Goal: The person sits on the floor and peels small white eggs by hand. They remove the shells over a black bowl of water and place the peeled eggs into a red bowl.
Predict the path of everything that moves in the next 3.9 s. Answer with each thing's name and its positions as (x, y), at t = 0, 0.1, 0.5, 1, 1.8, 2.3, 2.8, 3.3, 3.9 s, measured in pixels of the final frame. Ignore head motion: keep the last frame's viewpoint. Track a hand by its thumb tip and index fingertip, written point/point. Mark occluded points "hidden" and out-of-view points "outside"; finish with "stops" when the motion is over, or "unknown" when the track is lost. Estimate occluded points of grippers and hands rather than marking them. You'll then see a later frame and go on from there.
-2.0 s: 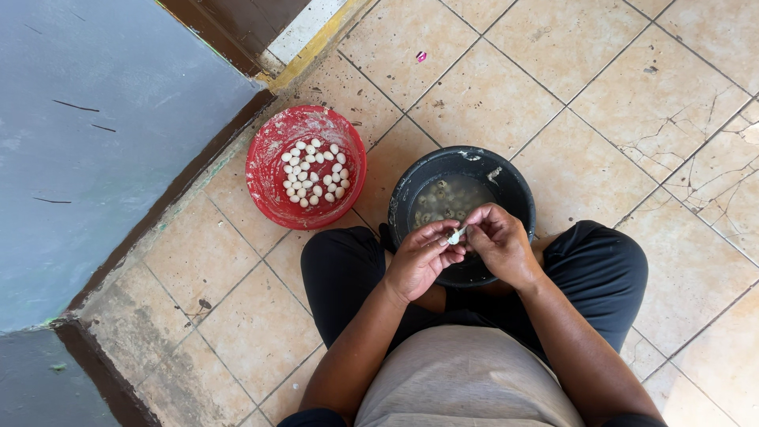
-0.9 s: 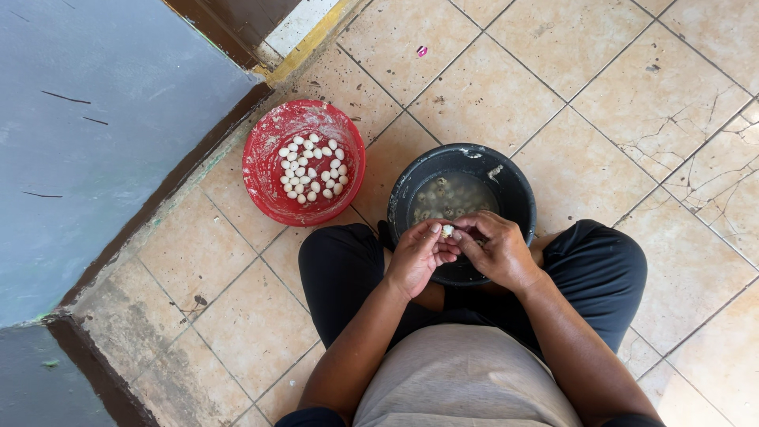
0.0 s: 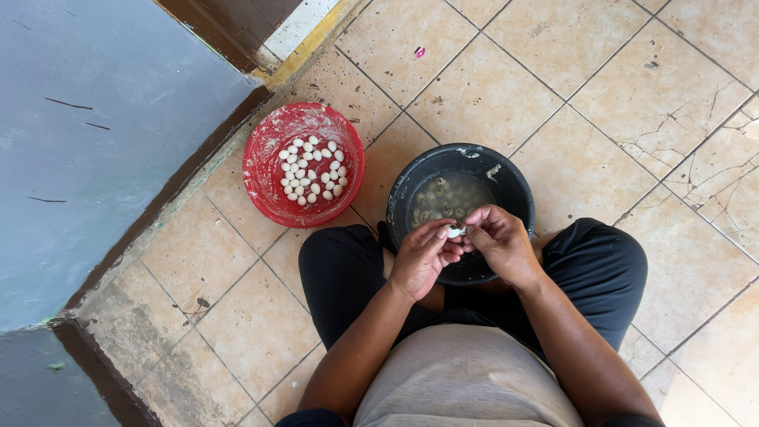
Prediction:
left hand: (443, 231)/(454, 223) (442, 231)/(455, 224) (449, 232)/(455, 228) (447, 232)/(460, 226) (444, 231)/(448, 234) (448, 241)/(459, 231) (435, 232)/(450, 232) (439, 236)/(453, 230) (445, 249)/(454, 236)
right hand: (468, 226)/(465, 221) (473, 219)/(471, 216) (460, 237)/(457, 228) (464, 231)/(461, 226) (463, 241)/(458, 242) (469, 236)/(464, 239) (452, 246)/(454, 233) (460, 239)/(462, 234) (474, 223)/(474, 221)

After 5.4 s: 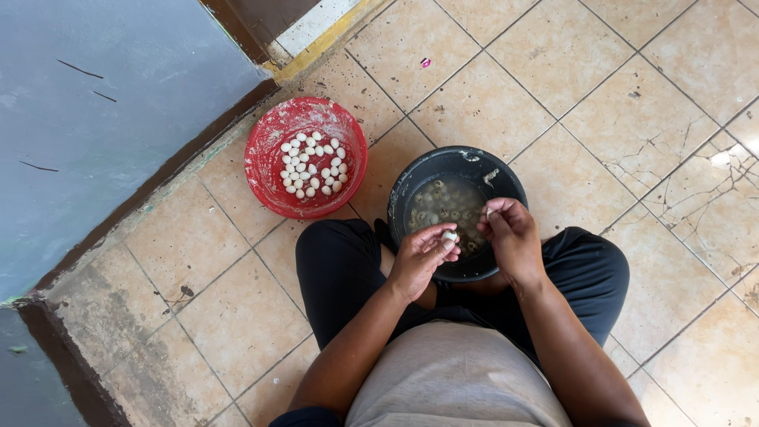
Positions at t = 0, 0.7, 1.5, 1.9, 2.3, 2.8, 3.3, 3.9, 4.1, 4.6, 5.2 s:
small white quail egg: (449, 237) (453, 235) (447, 230) (449, 231) (456, 235) (456, 238) (451, 230) (325, 192) hidden hidden hidden
left hand: (450, 241)/(456, 226) (454, 240)/(456, 228) (452, 238)/(449, 226) (453, 240)/(452, 229) (461, 243)/(456, 231) (464, 247)/(458, 233) (445, 229)/(458, 219) (316, 187)/(317, 189) (339, 175)/(317, 170) (422, 219)/(420, 206) (418, 232)/(419, 221)
right hand: (491, 210)/(488, 205) (470, 221)/(469, 215) (456, 235)/(453, 221) (455, 229)/(455, 220) (464, 234)/(460, 227) (463, 237)/(461, 231) (476, 227)/(474, 220) (454, 211)/(455, 207) (451, 231)/(450, 215) (465, 261)/(456, 248) (443, 256)/(443, 251)

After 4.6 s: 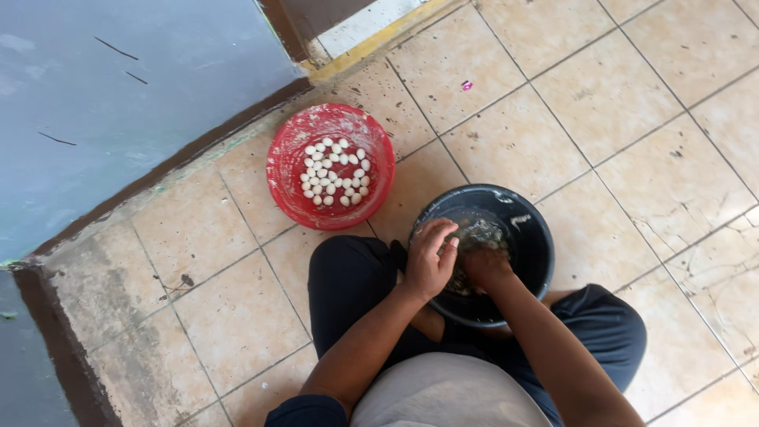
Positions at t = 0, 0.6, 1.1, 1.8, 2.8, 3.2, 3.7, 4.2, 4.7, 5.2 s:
small white quail egg: hidden hidden hidden hidden (480, 262) (505, 253) (495, 252) stops
left hand: (454, 240)/(454, 227) (447, 253)/(450, 242) (457, 262)/(461, 250) (480, 279)/(483, 266) (473, 262)/(471, 243) (501, 266)/(504, 247) (494, 260)/(497, 242) (483, 255)/(493, 241) (489, 264)/(490, 244) (487, 259)/(497, 248)
right hand: (483, 285)/(475, 269) (462, 276)/(461, 271) (445, 296)/(444, 295) (446, 297)/(442, 293) (480, 271)/(472, 260) (508, 261)/(504, 251) (503, 253)/(510, 246) (505, 253)/(506, 249) (499, 261)/(501, 251) (515, 249)/(516, 242)

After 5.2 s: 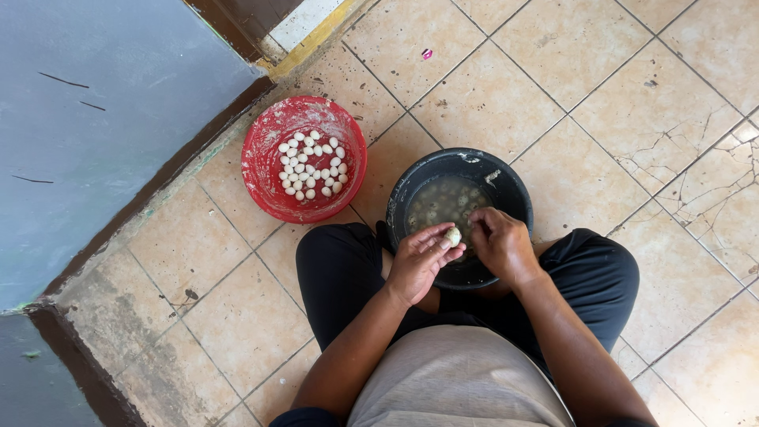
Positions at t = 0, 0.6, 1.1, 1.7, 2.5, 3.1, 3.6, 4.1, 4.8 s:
right hand: (474, 226)/(474, 219) (464, 245)/(459, 234) (480, 224)/(477, 219) (461, 239)/(461, 230) (466, 244)/(466, 234) (473, 241)/(474, 234) (479, 230)/(475, 223) (465, 241)/(463, 233) (473, 232)/(467, 221)

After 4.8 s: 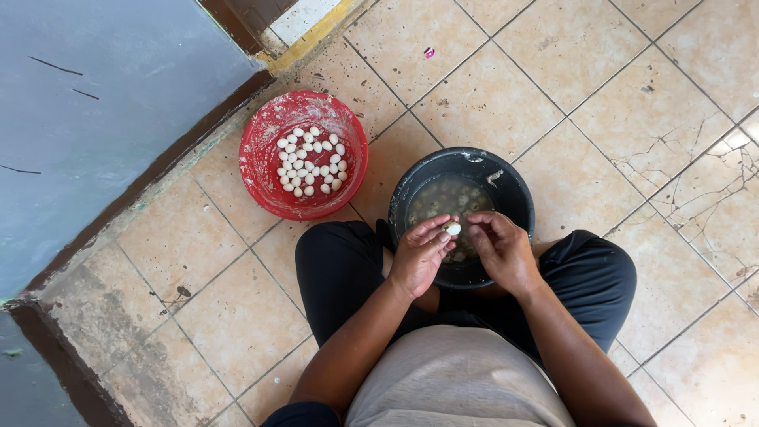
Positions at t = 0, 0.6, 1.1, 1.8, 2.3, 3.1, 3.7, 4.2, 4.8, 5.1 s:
small white quail egg: (453, 229) (452, 234) (455, 236) (459, 240) (457, 238) (451, 235) (457, 238) (450, 240) (454, 240) (461, 244)
left hand: (446, 237)/(448, 220) (452, 237)/(455, 221) (460, 247)/(458, 220) (457, 250)/(461, 225) (461, 252)/(462, 224) (444, 234)/(449, 228) (446, 237)/(455, 229) (445, 236)/(453, 229) (449, 238)/(449, 232) (454, 243)/(459, 236)
right hand: (475, 232)/(469, 220) (459, 243)/(456, 231) (464, 236)/(462, 227) (465, 238)/(467, 227) (473, 238)/(473, 229) (461, 241)/(461, 232) (468, 237)/(473, 229) (482, 228)/(479, 224) (464, 243)/(462, 234) (468, 240)/(468, 229)

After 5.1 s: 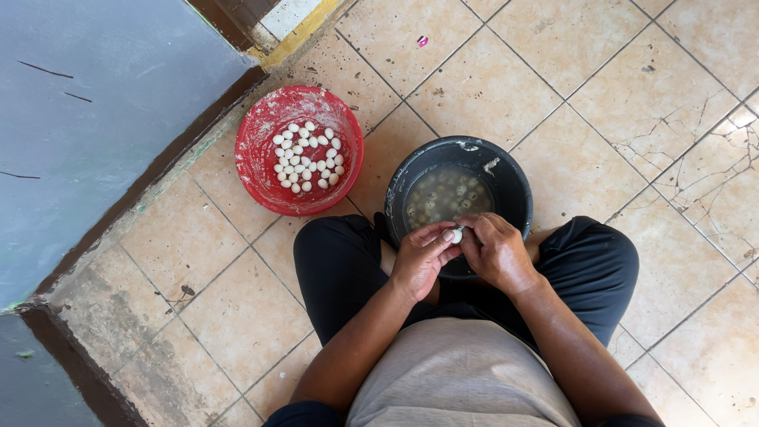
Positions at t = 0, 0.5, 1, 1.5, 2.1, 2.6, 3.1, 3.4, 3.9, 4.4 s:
small white quail egg: (455, 235) (448, 230) (449, 233) (451, 234) (444, 222) (342, 173) hidden hidden hidden hidden
left hand: (449, 234)/(453, 227) (452, 237)/(456, 223) (459, 243)/(457, 221) (450, 237)/(459, 224) (436, 228)/(450, 218) (346, 180)/(341, 169) (337, 162)/(319, 148) (404, 201)/(403, 186) (465, 235)/(472, 218) (475, 239)/(475, 228)
right hand: (463, 231)/(461, 220) (464, 233)/(463, 227) (457, 237)/(454, 227) (477, 220)/(477, 214) (448, 235)/(446, 224) (477, 235)/(477, 232) (474, 210)/(479, 199) (462, 239)/(464, 226) (482, 223)/(476, 219) (482, 240)/(473, 234)

